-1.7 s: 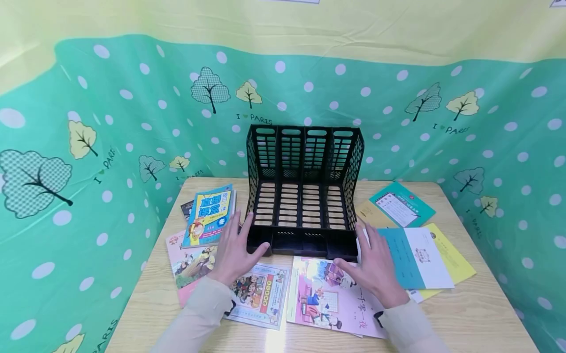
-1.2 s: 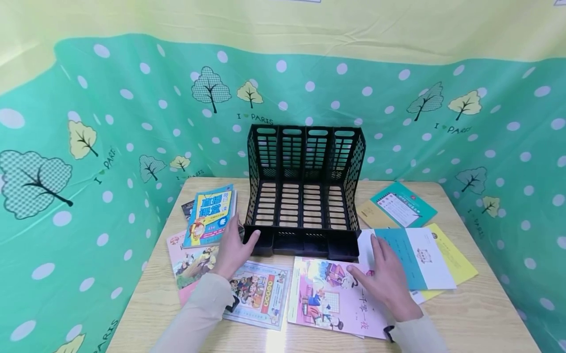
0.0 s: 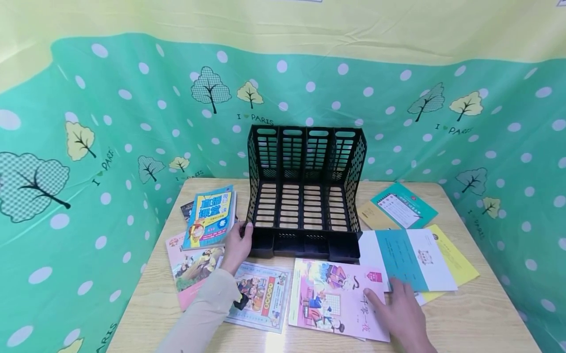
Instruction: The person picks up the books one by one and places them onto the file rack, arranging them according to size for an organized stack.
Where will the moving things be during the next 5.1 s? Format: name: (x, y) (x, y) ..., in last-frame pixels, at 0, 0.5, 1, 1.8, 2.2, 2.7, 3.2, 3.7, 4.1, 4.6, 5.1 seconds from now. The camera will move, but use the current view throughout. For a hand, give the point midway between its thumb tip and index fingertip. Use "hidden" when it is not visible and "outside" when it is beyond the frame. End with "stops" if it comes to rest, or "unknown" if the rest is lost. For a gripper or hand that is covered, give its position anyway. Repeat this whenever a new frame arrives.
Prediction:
pink illustrated storybook: (339, 299) (339, 299) (338, 299) (339, 300) (339, 301) (338, 301) (338, 302) (340, 302) (342, 297) (347, 284) (345, 274)
right hand: (379, 287) (377, 300) (376, 299) (374, 307) (373, 310) (372, 312) (373, 314) (374, 314) (376, 302) (383, 283) (381, 266)

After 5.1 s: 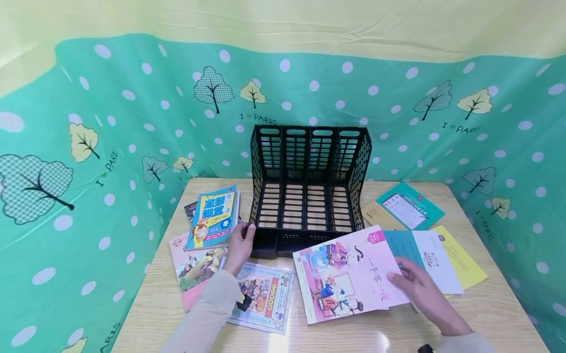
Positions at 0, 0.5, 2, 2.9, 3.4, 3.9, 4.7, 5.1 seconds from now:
pink illustrated storybook: (349, 276) (345, 268) (337, 268) (330, 286) (328, 284) (328, 284) (329, 282) (325, 279)
left hand: (248, 225) (247, 225) (262, 217) (310, 248) (311, 256) (311, 257) (309, 259) (306, 259)
right hand: (386, 268) (381, 251) (356, 245) (340, 261) (337, 262) (337, 263) (343, 268) (347, 267)

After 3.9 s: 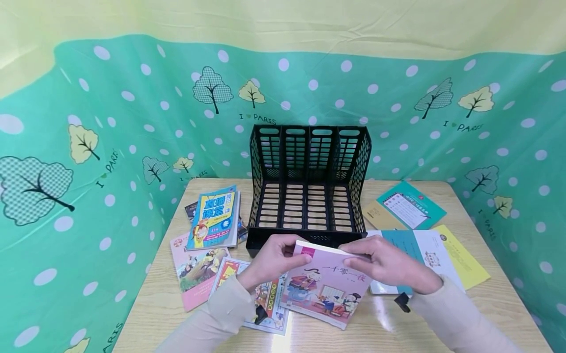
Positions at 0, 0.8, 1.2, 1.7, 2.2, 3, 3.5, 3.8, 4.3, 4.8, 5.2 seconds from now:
pink illustrated storybook: (326, 283) (327, 282) (324, 278) (314, 271) (295, 254) (241, 202) (233, 182) (236, 175) (236, 172) (234, 170) (244, 167)
left hand: (310, 257) (308, 258) (305, 259) (292, 253) (265, 235) (201, 191) (192, 175) (198, 167) (198, 164) (201, 164) (215, 158)
right hand: (335, 262) (341, 267) (345, 266) (361, 250) (389, 244) (423, 252) (438, 258) (435, 256) (435, 256) (438, 263) (440, 268)

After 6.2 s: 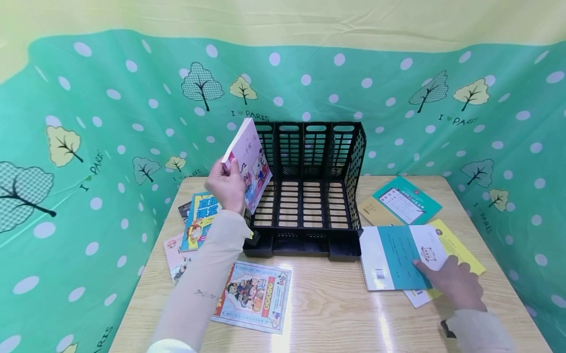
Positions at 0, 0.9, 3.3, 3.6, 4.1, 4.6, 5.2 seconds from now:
pink illustrated storybook: (249, 166) (255, 168) (258, 171) (258, 171) (259, 172) (265, 174) (266, 174)
left hand: (229, 155) (237, 159) (245, 171) (246, 174) (246, 177) (246, 184) (249, 190)
right hand: (435, 267) (436, 269) (456, 275) (456, 270) (457, 266) (461, 265) (465, 264)

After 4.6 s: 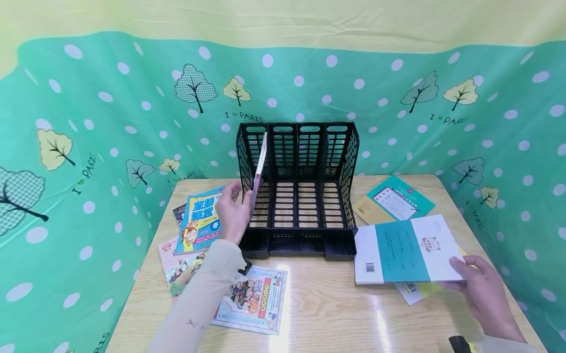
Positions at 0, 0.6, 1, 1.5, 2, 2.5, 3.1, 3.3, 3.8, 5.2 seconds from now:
white and teal JINGDIAN fairy-tale book: (407, 251) (410, 254) (412, 249) (420, 238) (383, 229) (363, 224) (350, 223) (346, 224) (345, 221) (335, 210)
left hand: (241, 186) (244, 191) (257, 194) (293, 212) (341, 251) (353, 262) (340, 250) (337, 245) (323, 237) (295, 221)
right hand: (453, 262) (456, 261) (460, 253) (476, 239) (437, 224) (407, 220) (396, 216) (397, 217) (392, 214) (361, 219)

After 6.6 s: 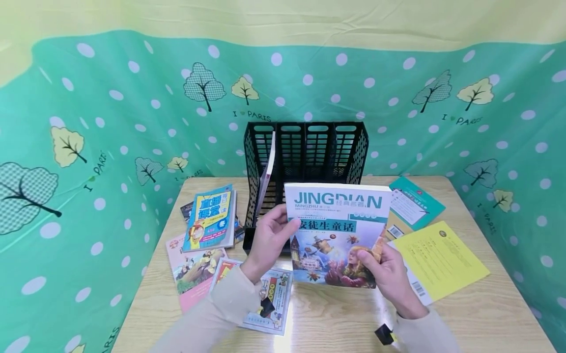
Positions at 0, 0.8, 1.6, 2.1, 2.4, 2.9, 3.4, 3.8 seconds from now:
white and teal JINGDIAN fairy-tale book: (337, 234) (336, 245) (333, 253) (327, 250) (311, 236) (283, 210) (261, 189) (245, 179)
left hand: (297, 216) (295, 207) (298, 219) (292, 220) (276, 210) (243, 192) (218, 175) (207, 168)
right hand: (355, 243) (357, 257) (353, 258) (360, 256) (385, 251) (437, 249) (448, 251) (457, 256)

